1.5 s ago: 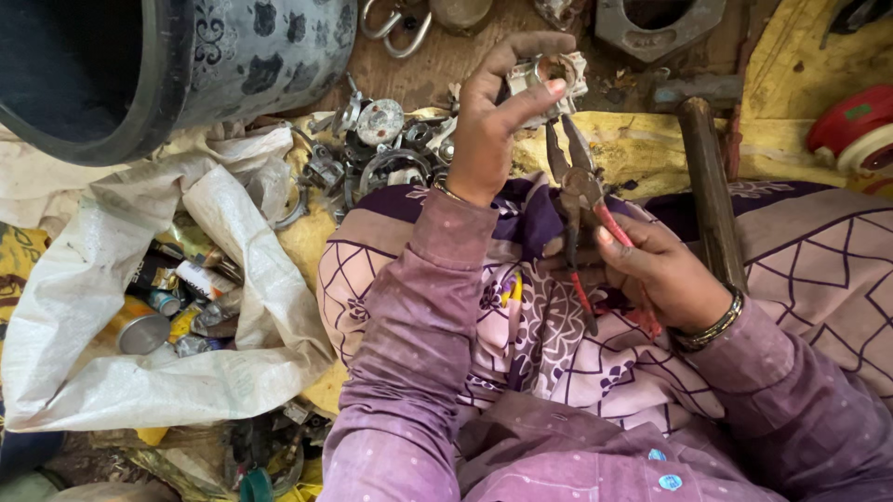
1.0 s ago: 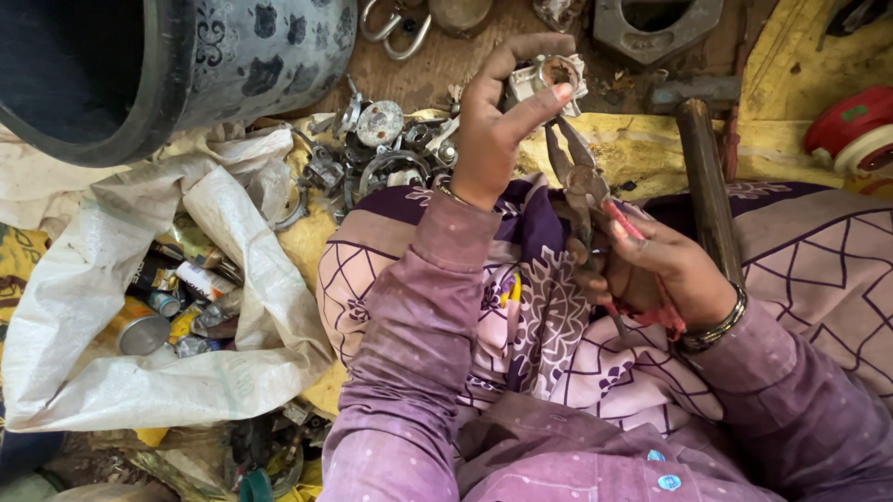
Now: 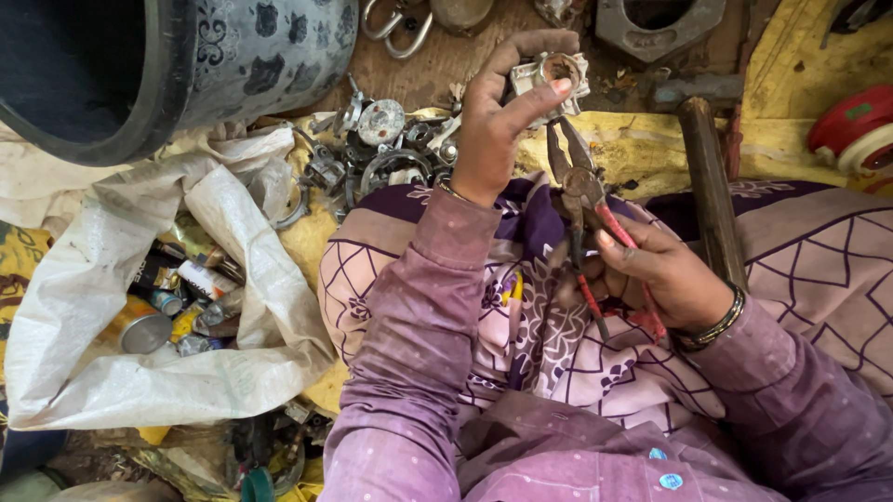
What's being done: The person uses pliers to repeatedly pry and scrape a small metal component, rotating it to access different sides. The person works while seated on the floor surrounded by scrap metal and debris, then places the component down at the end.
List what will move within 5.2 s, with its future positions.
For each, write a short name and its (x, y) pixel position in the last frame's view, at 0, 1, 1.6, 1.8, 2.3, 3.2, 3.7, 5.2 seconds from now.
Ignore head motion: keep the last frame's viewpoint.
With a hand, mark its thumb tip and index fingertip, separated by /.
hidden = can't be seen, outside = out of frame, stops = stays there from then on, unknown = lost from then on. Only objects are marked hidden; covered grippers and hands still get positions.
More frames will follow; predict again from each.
red-handled pliers: (582, 188) (570, 212) (565, 206) (565, 204) (572, 199) stops
small pale metal housing: (550, 84) (534, 111) (503, 90) (510, 95) (523, 105) (533, 111) (534, 111) (503, 98)
left hand: (558, 90)/(560, 52) (527, 57)/(549, 79) (468, 47)/(494, 9) (457, 36)/(519, 47) (524, 56)/(547, 55) (540, 64)/(554, 60) (542, 65)/(555, 65) (478, 41)/(513, 50)
right hand: (606, 241)/(577, 231) (599, 259)/(577, 263) (602, 255)/(585, 263) (609, 255)/(573, 244) (610, 244)/(581, 227) (609, 246)/(578, 245) (614, 246)/(583, 245) (600, 246)/(582, 221)

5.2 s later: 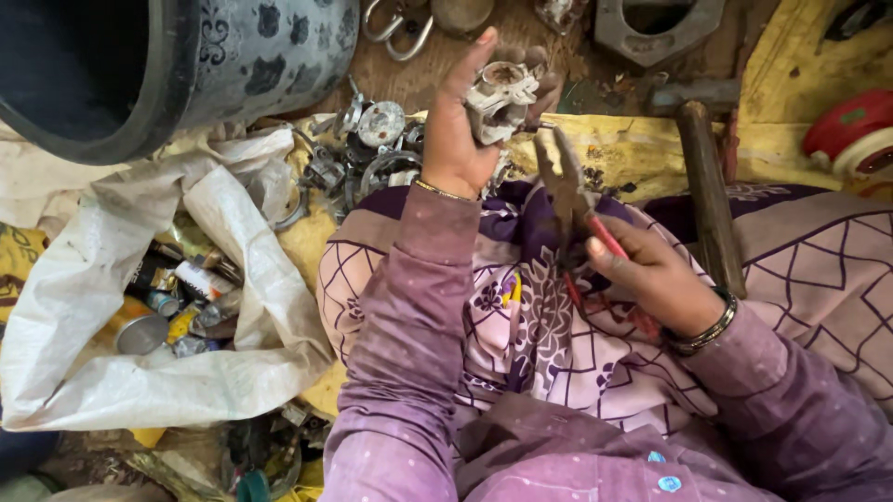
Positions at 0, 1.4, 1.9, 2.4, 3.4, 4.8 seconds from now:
red-handled pliers: (571, 199) (564, 215) (570, 212) (579, 222) (587, 210) (627, 201)
small pale metal housing: (502, 100) (548, 115) (544, 115) (556, 123) (541, 127) (552, 118)
left hand: (478, 44)/(513, 53) (547, 75)/(571, 81) (553, 75)/(569, 79) (560, 90)/(581, 92) (557, 73)/(562, 97) (527, 157)/(581, 69)
right hand: (598, 248)/(581, 224) (607, 261)/(576, 254) (621, 255)/(582, 241) (619, 246)/(582, 266) (581, 266)/(607, 257) (688, 238)/(612, 239)

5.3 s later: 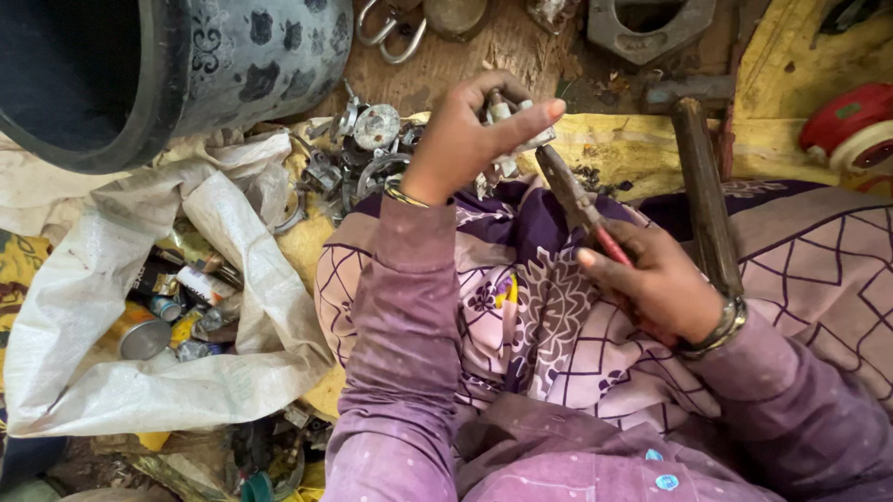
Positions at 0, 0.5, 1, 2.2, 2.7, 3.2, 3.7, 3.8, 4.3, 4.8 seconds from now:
red-handled pliers: (582, 209) (587, 210) (583, 207) (577, 211) (578, 215) (604, 213) (597, 199) (596, 198) (614, 193) (586, 194)
small pale metal housing: (519, 124) (552, 121) (564, 103) (562, 106) (565, 112) (550, 116) (538, 115) (536, 114) (535, 111) (525, 81)
left hand: (549, 118)/(529, 118) (546, 156)/(559, 82) (564, 101)/(566, 83) (568, 90)/(573, 70) (575, 105)/(576, 79) (535, 115)/(567, 70) (561, 101)/(527, 110) (567, 98)/(522, 96) (539, 102)/(563, 59) (516, 102)/(505, 28)
right hand: (586, 261)/(584, 256) (602, 248)/(605, 257) (594, 249)/(597, 266) (615, 251)/(587, 259) (610, 247)/(568, 239) (643, 252)/(612, 274) (597, 249)/(590, 222) (595, 246)/(595, 219) (658, 233)/(608, 232) (610, 236)/(582, 224)

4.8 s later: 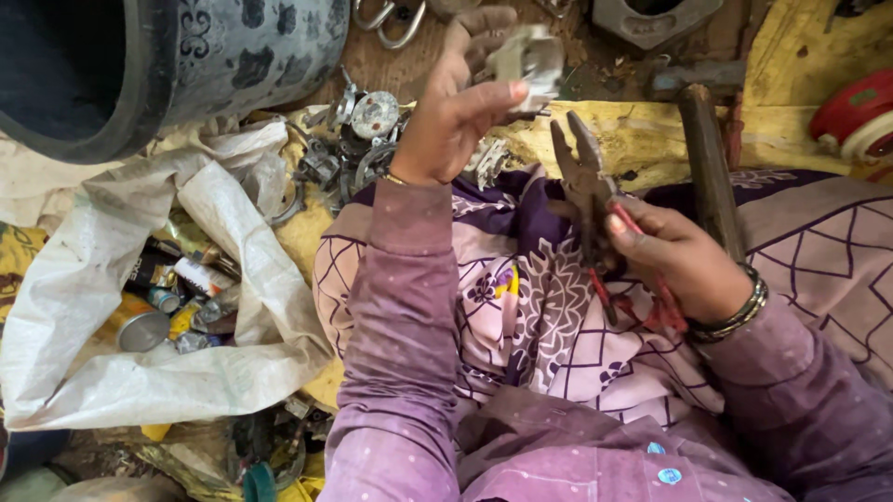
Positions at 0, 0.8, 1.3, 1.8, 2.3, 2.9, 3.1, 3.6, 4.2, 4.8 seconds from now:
red-handled pliers: (589, 184) (572, 211) (561, 218) (565, 213) (568, 214) (608, 198) (592, 200) (636, 178) (577, 200) (588, 186)
small pale metal housing: (527, 67) (528, 108) (541, 121) (550, 120) (551, 118) (548, 109) (531, 126) (556, 126) (520, 100) (528, 101)
left hand: (518, 89)/(507, 11) (529, 61)/(543, 55) (559, 61)/(533, 81) (569, 71)/(545, 87) (580, 80)/(552, 96) (564, 87)/(589, 58) (553, 96)/(549, 110) (532, 132)/(581, 65) (544, 90)/(522, 64) (546, 113)/(544, 75)
right hand: (613, 227)/(585, 215) (609, 245)/(587, 236) (590, 251)/(565, 258) (599, 249)/(576, 253) (594, 251)/(573, 253) (654, 245)/(607, 253) (597, 252)/(602, 260) (703, 216)/(626, 205) (593, 240)/(574, 236) (624, 220)/(568, 200)

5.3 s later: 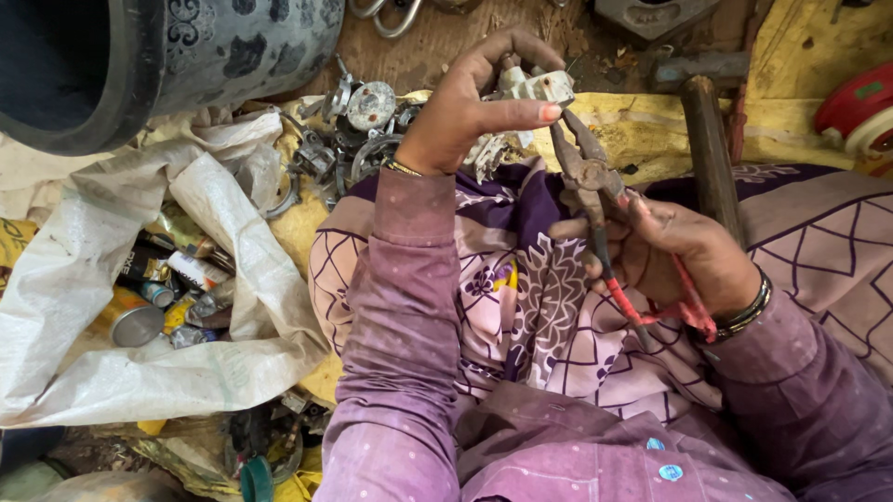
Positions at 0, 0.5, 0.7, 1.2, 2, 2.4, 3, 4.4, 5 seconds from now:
red-handled pliers: (594, 176) (601, 186) (576, 209) (589, 174) (582, 216) (582, 216) (592, 164) (739, 107) (829, 28)
small pale metal housing: (534, 91) (543, 93) (529, 97) (576, 110) (611, 167) (613, 173) (579, 76) (515, 52) (499, 223)
left hand: (553, 113)/(553, 67) (544, 76)/(549, 63) (542, 59)/(545, 76) (587, 129)/(591, 67) (635, 179)/(637, 128) (641, 185)/(642, 135) (547, 65)/(579, 24) (480, 32)/(497, 1) (534, 198)/(537, 202)
right hand: (642, 198)/(574, 196) (622, 229)/(591, 216) (575, 252)/(560, 229) (607, 193)/(614, 159) (654, 161)/(651, 160) (649, 168)/(659, 165) (585, 209)/(600, 177) (751, 128)/(737, 86) (781, 52)/(733, 20)

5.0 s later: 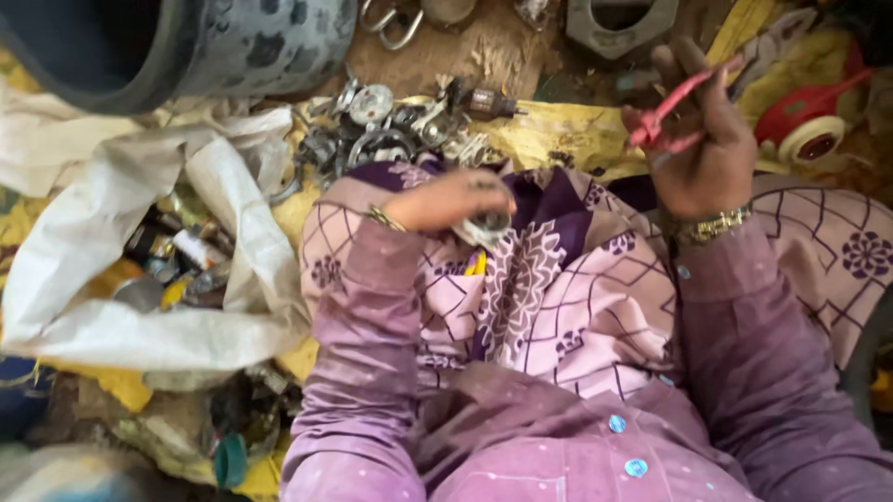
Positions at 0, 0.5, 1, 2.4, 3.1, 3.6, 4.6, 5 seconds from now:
red-handled pliers: (754, 53) (754, 48) (686, 71) (561, 158) (558, 162) (553, 163) (556, 159) (554, 167)
small pale metal housing: (483, 223) (282, 333) (342, 77) (517, 99) (521, 100) (515, 100) (519, 99) (507, 93)
left hand: (515, 200)/(519, 207) (272, 298)/(298, 311) (271, 91)/(326, 35) (523, 59)/(527, 57) (524, 66)/(530, 63) (522, 67)/(527, 62) (524, 70)/(527, 69) (500, 59)/(515, 46)
right hand: (728, 80)/(688, 52) (702, 72)/(665, 39) (661, 106)/(638, 104) (592, 222)/(557, 220) (593, 220)/(559, 224) (587, 226)/(555, 224) (583, 203)/(561, 215) (577, 208)/(572, 228)

